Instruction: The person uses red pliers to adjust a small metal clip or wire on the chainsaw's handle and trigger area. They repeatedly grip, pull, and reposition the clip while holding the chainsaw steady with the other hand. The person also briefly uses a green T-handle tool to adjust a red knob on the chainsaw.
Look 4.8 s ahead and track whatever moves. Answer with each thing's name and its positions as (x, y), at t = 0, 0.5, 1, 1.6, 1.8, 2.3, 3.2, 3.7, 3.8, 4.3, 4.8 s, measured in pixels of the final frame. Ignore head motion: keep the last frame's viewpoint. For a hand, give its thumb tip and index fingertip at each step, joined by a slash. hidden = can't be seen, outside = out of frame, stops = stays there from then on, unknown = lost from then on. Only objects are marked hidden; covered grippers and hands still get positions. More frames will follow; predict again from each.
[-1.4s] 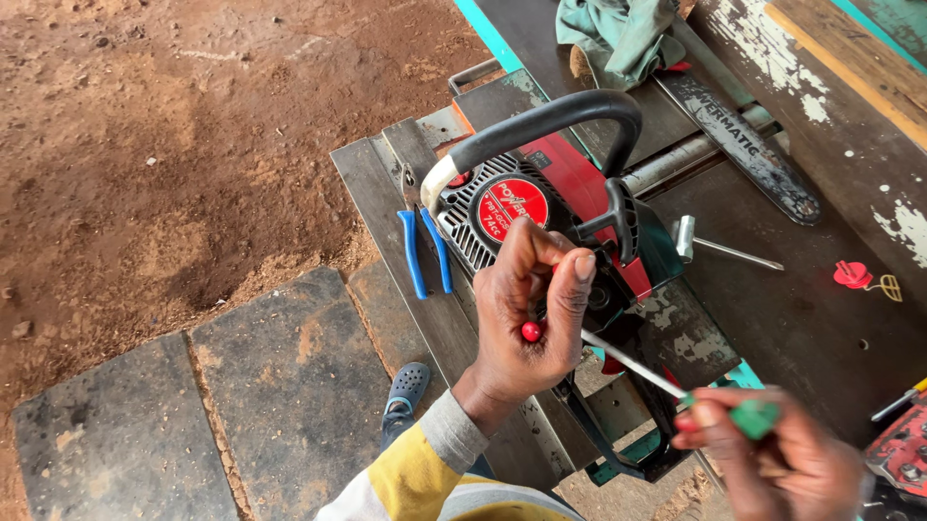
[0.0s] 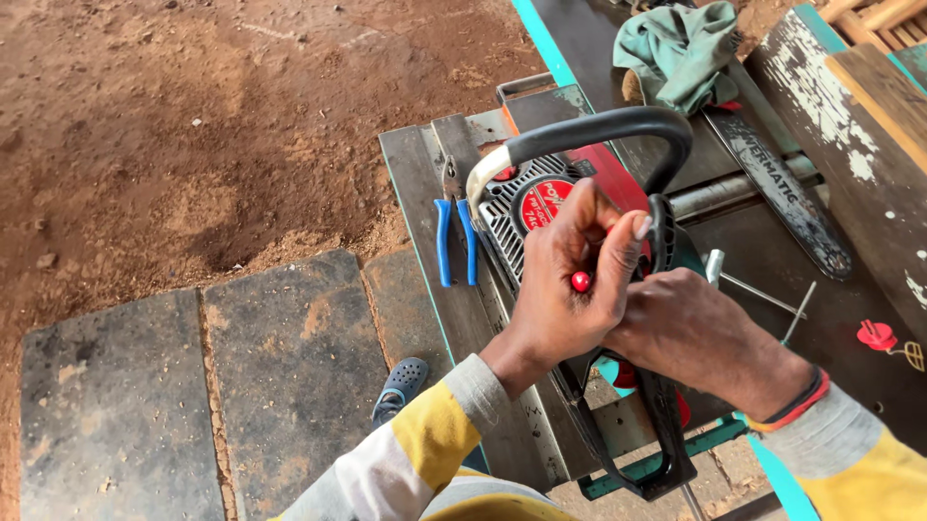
red-handled pliers: (584, 281) (581, 279) (572, 281) (571, 278) (575, 282) (579, 285) (575, 279) (764, 282) (760, 287) (770, 301) (758, 323)
left hand: (635, 221)/(615, 238) (633, 220)/(615, 235) (625, 220)/(603, 241) (624, 238)/(604, 247) (631, 243)/(612, 250) (636, 248)/(612, 257) (632, 235)/(644, 232) (576, 397)/(579, 328) (558, 388)/(586, 307) (535, 356)/(572, 281) (528, 334)/(580, 281)
right hand: (614, 325)/(603, 325) (620, 329)/(599, 324) (620, 337)/(597, 330) (620, 338)/(595, 325) (620, 339)/(598, 326) (610, 332)/(606, 323) (615, 327)/(617, 274) (757, 287)/(775, 273) (759, 296)/(779, 282) (770, 320)/(799, 297) (750, 338)/(777, 304)

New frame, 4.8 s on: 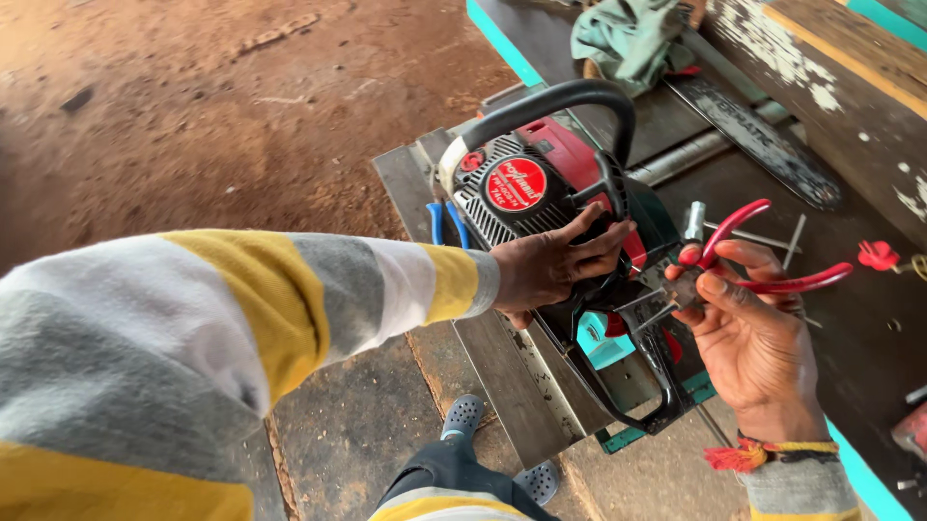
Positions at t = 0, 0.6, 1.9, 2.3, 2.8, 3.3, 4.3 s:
red-handled pliers: (716, 271) (713, 294) (707, 298) (690, 295) (681, 310) (691, 319) (696, 303)
left hand: (516, 324)/(559, 265) (547, 272)/(613, 264) (492, 306)/(551, 266) (509, 321)/(542, 284) (488, 326)/(537, 277) (482, 322)/(526, 285) (526, 320)/(525, 317)
right hand: (712, 287)/(730, 249) (713, 303)/(733, 274) (707, 308)/(706, 276) (694, 308)/(692, 274) (680, 319)/(675, 282) (694, 328)/(685, 293) (695, 318)/(679, 277)

